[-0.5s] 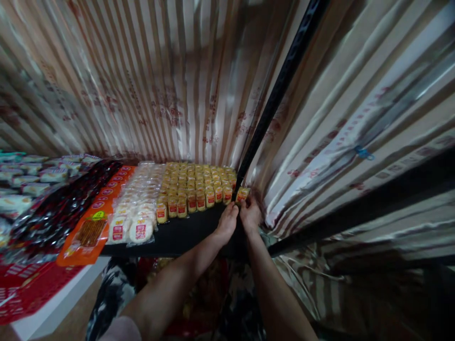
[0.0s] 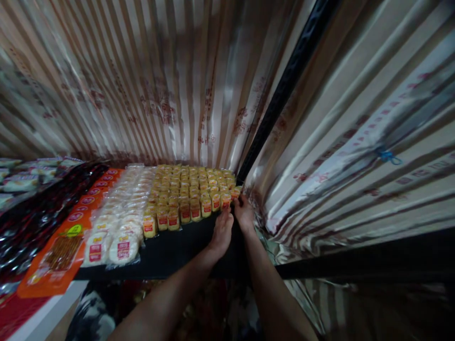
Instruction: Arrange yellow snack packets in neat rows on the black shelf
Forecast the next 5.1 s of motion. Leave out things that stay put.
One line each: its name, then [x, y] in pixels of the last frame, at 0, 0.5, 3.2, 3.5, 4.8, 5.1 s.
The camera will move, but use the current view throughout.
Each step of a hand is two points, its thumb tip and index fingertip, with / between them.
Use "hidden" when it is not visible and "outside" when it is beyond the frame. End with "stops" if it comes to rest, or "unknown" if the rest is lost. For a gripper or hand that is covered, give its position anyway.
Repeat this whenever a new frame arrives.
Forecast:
yellow snack packet with red label: hidden hidden hidden [169, 311] [240, 213] [241, 201]
left hand: [231, 215]/[232, 208] [231, 217]/[232, 209] [160, 288]/[167, 283] [160, 306]/[166, 289] [235, 214]/[240, 205] [231, 213]/[236, 203]
right hand: [236, 198]/[235, 193] [233, 198]/[235, 194] [158, 302]/[162, 289] [159, 321]/[162, 308] [240, 220]/[244, 211] [243, 208]/[248, 201]

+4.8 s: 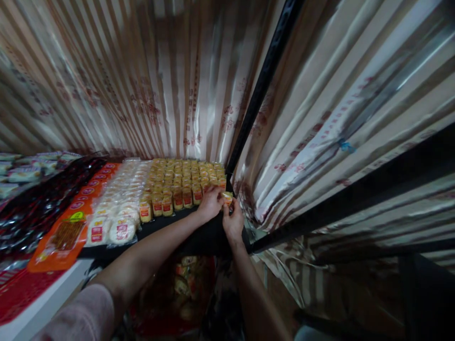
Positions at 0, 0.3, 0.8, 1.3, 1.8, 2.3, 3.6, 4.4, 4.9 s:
yellow snack packet with red label: [227, 200] [230, 190] [226, 189] stops
yellow snack packet with red label: hidden hidden hidden hidden hidden hidden hidden [156, 272] [185, 242]
left hand: [222, 199]/[226, 191] [219, 198]/[223, 191] [218, 205]/[223, 195] [217, 206]/[221, 196] [216, 209]/[224, 201] [190, 265]/[200, 262] [162, 281]/[166, 279] [151, 263]/[156, 251] [182, 236]/[184, 227]
right hand: [227, 204]/[231, 197] [230, 195]/[235, 189] [226, 192]/[226, 187] [227, 192]/[228, 186] [227, 193]/[227, 189] [226, 200]/[232, 190] unknown

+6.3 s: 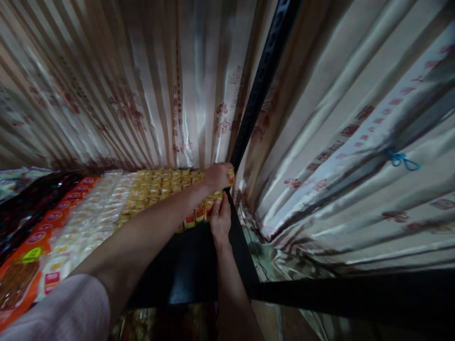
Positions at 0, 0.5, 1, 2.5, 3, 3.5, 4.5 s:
yellow snack packet with red label: [230, 175] hidden hidden [223, 183] stops
yellow snack packet with red label: hidden hidden hidden hidden hidden outside [164, 317]
left hand: [226, 176]/[232, 169] [224, 182]/[228, 184] [224, 183]/[228, 185] unknown
right hand: [219, 201]/[223, 193] [219, 201]/[223, 194] [221, 201]/[228, 194] outside [139, 339]/[134, 335] outside/[110, 333] [174, 305]/[166, 294]

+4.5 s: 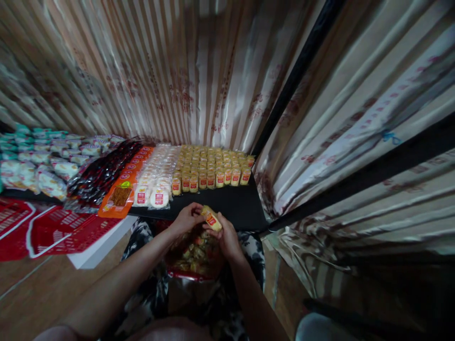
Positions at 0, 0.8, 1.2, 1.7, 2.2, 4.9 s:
yellow snack packet with red label: [211, 220] [243, 169] [257, 157] [258, 162] hidden hidden
left hand: [208, 217]/[204, 210] [238, 165]/[240, 157] [254, 158]/[259, 152] [253, 162]/[255, 161] [256, 160]/[257, 159] [181, 244]/[182, 241]
right hand: [219, 213]/[210, 214] [244, 181]/[251, 174] [244, 184]/[249, 174] [243, 183]/[250, 175] [242, 183]/[249, 175] [183, 242]/[180, 239]

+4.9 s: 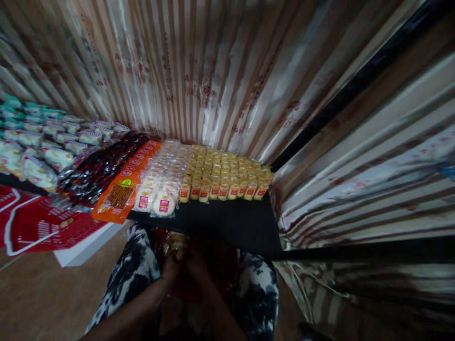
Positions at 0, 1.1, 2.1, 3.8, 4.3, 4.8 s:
yellow snack packet with red label: [177, 250] [243, 208] [275, 181] hidden hidden hidden
left hand: [182, 257]/[183, 253] [243, 205]/[237, 196] [274, 182]/[275, 179] unknown
right hand: [184, 255]/[180, 250] [262, 200]/[270, 192] [260, 202]/[264, 193] [206, 237]/[202, 237] unknown

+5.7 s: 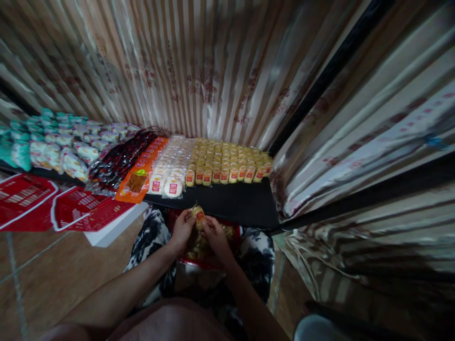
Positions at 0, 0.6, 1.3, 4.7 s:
yellow snack packet with red label: [199, 217] [230, 204] [254, 171] hidden
left hand: [198, 216]/[196, 211] [228, 206]/[224, 200] [255, 169]/[253, 162] [186, 228]/[186, 227]
right hand: [202, 221]/[201, 218] [234, 197]/[236, 189] [258, 184]/[262, 177] [190, 233]/[188, 228]

